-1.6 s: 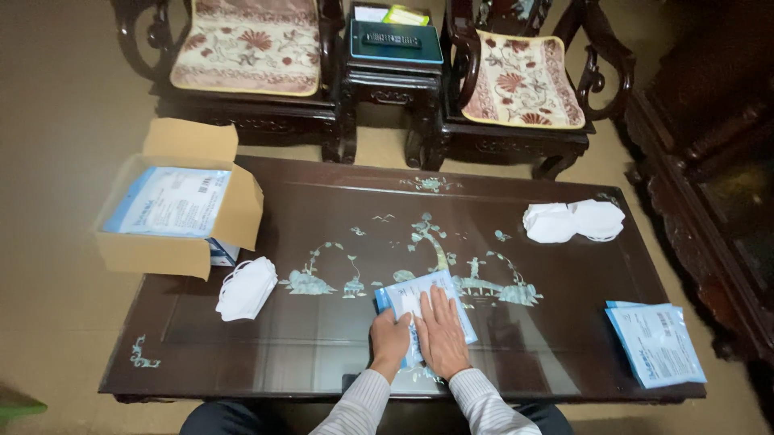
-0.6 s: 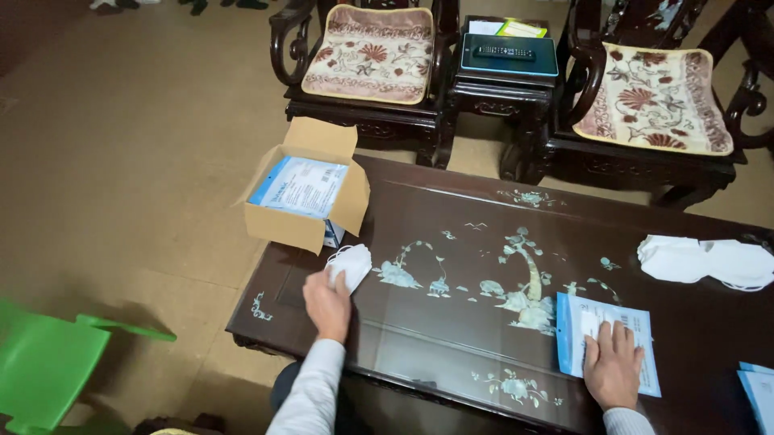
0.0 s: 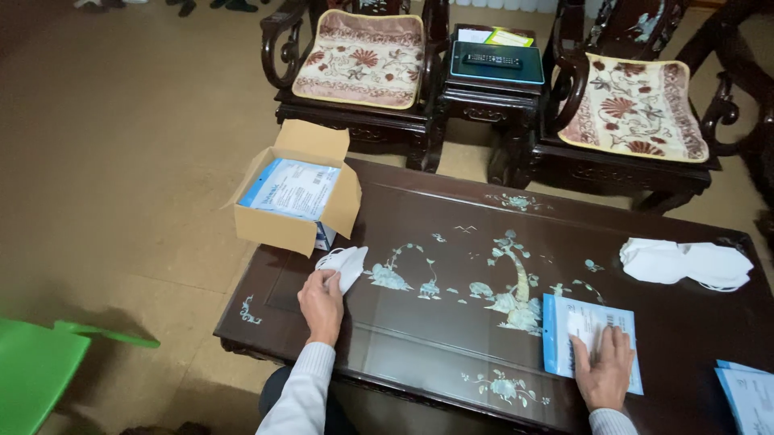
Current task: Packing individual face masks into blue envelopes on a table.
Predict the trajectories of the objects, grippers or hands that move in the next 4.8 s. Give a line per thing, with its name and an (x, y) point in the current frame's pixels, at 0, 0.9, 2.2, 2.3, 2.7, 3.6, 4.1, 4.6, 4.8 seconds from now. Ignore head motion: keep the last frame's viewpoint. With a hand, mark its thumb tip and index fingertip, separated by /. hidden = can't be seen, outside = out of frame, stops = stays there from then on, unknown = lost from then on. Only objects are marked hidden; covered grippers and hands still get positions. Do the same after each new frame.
blue mask envelope: (591, 342) (593, 342) (593, 342) (593, 342) (595, 342) (498, 332) stops
white folded face mask: (347, 269) (464, 304) (460, 322) (459, 322) (461, 321) (462, 325) hidden hidden hidden
left hand: (336, 278)/(335, 276) (459, 317)/(454, 318) (463, 312)/(454, 312) (462, 313)/(455, 312) (458, 311)/(456, 312) (461, 311)/(456, 319) (500, 329)/(486, 329) (486, 329)/(483, 331) (485, 328)/(474, 338)
right hand: (578, 342)/(605, 331) (470, 322)/(470, 322) (501, 317)/(505, 314) (536, 318)/(544, 315) (557, 339)/(569, 337) (498, 327)/(508, 317) (500, 331)/(514, 307) (497, 333)/(506, 308) (495, 332)/(506, 307)

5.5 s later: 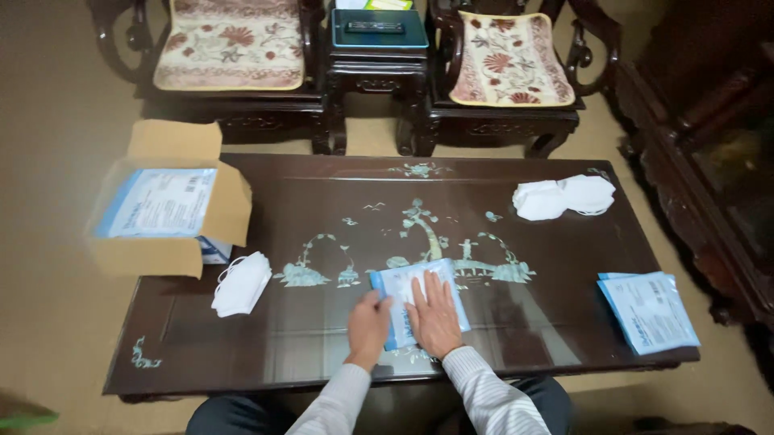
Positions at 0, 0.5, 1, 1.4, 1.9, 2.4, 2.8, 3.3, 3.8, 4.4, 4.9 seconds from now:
blue mask envelope: (420, 303) (495, 292) (496, 291) (495, 291) (493, 293) (492, 292) (492, 292) (492, 292) (492, 292) (496, 291) (439, 286)
white folded face mask: hidden hidden (249, 281) (249, 281) (268, 279) (383, 283) (381, 283) (387, 306) (378, 300) (381, 304) (403, 307)
left hand: (387, 300)/(379, 299) (369, 302)/(369, 297) (248, 298)/(222, 289) (248, 298)/(222, 290) (255, 292)/(257, 289) (378, 292)/(373, 296) (380, 297)/(379, 300) (377, 309)/(380, 305) (380, 290)/(378, 293) (378, 295)/(379, 296) (407, 301)/(403, 303)
right hand: (407, 306)/(415, 280) (484, 296)/(490, 274) (485, 293)/(491, 272) (484, 293)/(491, 271) (481, 295)/(497, 269) (391, 290)/(391, 296) (389, 296)/(389, 300) (401, 292)/(389, 294) (398, 296)/(403, 289) (468, 297)/(475, 291) (426, 298)/(429, 298)

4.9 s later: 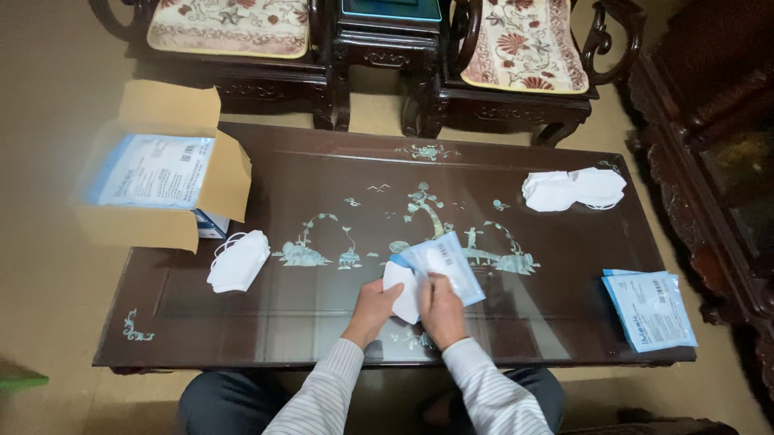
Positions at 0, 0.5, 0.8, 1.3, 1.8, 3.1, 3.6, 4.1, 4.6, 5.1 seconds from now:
blue mask envelope: (440, 272) (410, 284) (412, 282) (410, 282) (409, 284) (500, 277) stops
white folded face mask: (402, 291) (384, 288) hidden hidden hidden hidden hidden hidden hidden hidden
white folded face mask: hidden hidden hidden hidden hidden (243, 260) (242, 260) (383, 273) (385, 265) (389, 293)
left hand: (406, 285)/(402, 286) (384, 256)/(389, 270) (412, 275)/(406, 276) (401, 278)/(396, 278) (399, 280)/(390, 283) (239, 276)/(214, 264) (235, 274)/(228, 273) (369, 273)/(368, 274) (382, 278)/(377, 280) (378, 289)/(379, 283)
right hand: (426, 283)/(429, 283) (412, 281)/(422, 257) (411, 285)/(421, 257) (406, 287)/(413, 260) (403, 288)/(410, 261) (490, 278)/(502, 259) (489, 277)/(511, 257) (391, 279)/(390, 276) (391, 280)/(390, 282) (402, 279)/(396, 277)

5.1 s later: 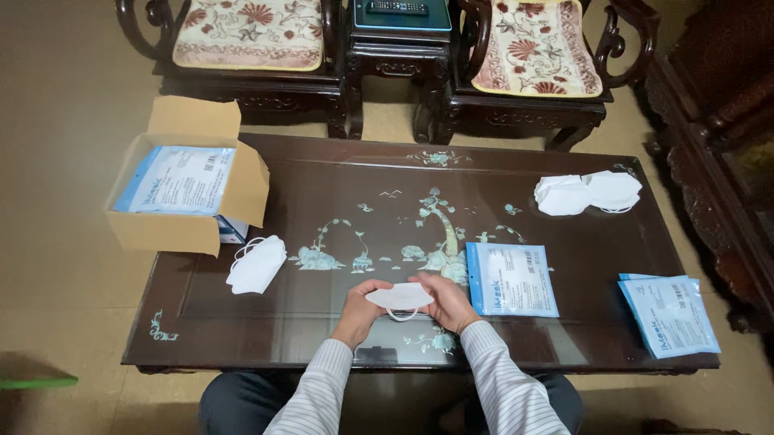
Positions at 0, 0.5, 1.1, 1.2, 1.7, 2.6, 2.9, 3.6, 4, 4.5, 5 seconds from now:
blue mask envelope: (512, 279) (512, 279) (511, 279) (499, 279) (430, 290) (426, 290) (427, 290) (428, 293) (485, 284) (522, 285) (522, 286)
left hand: (390, 292)/(391, 286) (388, 277)/(385, 277) (387, 281)/(386, 280) (394, 284)/(393, 283) (396, 290)/(393, 296) (418, 291)/(410, 295) (415, 288)/(411, 287) (384, 283)/(381, 281) (370, 284)/(373, 283) (299, 271)/(295, 266) (247, 281)/(224, 266)
right hand: (413, 282)/(407, 280) (435, 274)/(444, 264) (482, 285)/(488, 284) (476, 287)/(482, 284) (409, 301)/(415, 294) (423, 292)/(431, 265) (423, 293)/(429, 265) (420, 295)/(427, 267) (476, 283)/(485, 261) (516, 285)/(524, 264) (515, 284)/(525, 264)

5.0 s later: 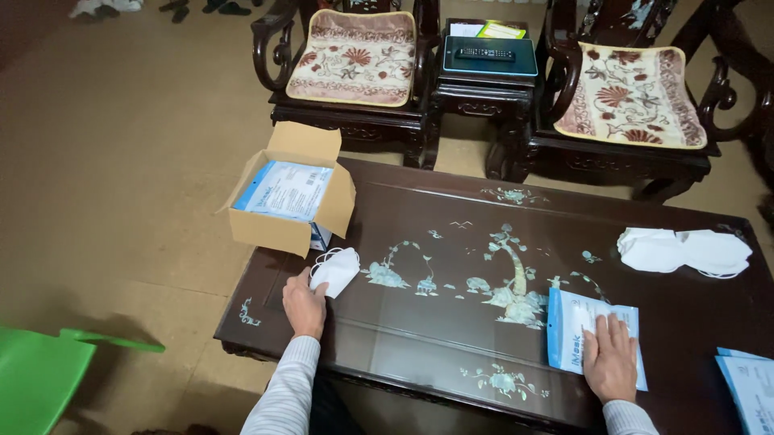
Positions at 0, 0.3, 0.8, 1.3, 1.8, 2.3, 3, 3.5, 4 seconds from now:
blue mask envelope: (595, 338) (595, 337) (594, 336) (594, 336) (594, 336) (594, 336) (595, 335) (520, 318) (480, 321)
white folded face mask: (336, 272) (337, 272) (452, 324) (455, 298) (455, 296) (451, 324) (453, 317) (476, 336) (453, 324)
left hand: (324, 285)/(307, 268) (325, 285)/(318, 277) (434, 315)/(432, 315) (445, 304)/(444, 308) (454, 314)/(452, 315) (431, 300)/(445, 298) (449, 304)/(448, 306) (473, 320)/(469, 321) (451, 293)/(458, 308)
right hand: (587, 335)/(600, 316) (587, 335)/(600, 315) (505, 318)/(504, 302) (458, 311)/(460, 315) (460, 315)/(459, 316) (465, 316)/(466, 310) (555, 326)/(574, 325) (503, 324)/(505, 326) (487, 319)/(498, 298)

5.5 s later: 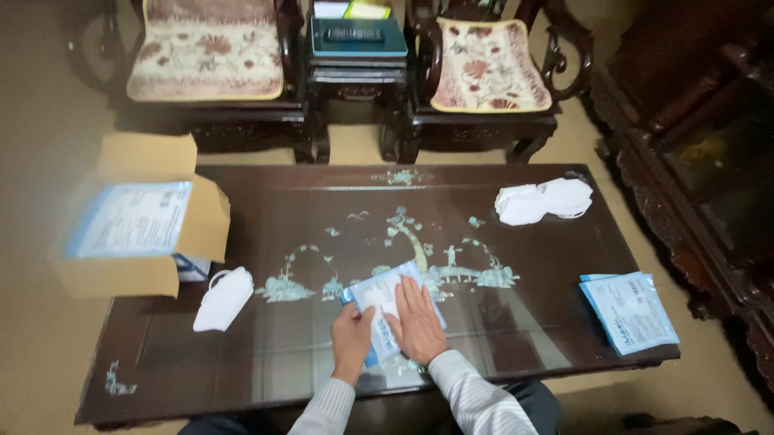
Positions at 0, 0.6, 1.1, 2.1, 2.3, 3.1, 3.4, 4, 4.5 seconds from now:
blue mask envelope: (393, 312) (479, 296) (480, 293) (478, 296) stops
white folded face mask: hidden hidden (229, 295) (366, 306) (370, 294) (370, 315) (367, 323) (361, 311) (370, 316)
left hand: (369, 309)/(354, 309) (333, 311)/(328, 305) (228, 315)/(207, 306) (350, 308)/(349, 312) (367, 304)/(364, 306) (365, 316)/(366, 313) (357, 311)/(363, 308) (361, 304)/(359, 305) (365, 308)/(367, 307)
right hand: (386, 315)/(397, 285) (471, 294)/(480, 274) (474, 294)/(482, 275) (380, 312)/(376, 312) (376, 301)/(378, 304) (381, 313)/(374, 311) (379, 313)/(379, 305) (442, 289)/(454, 276) (451, 299)/(454, 298)

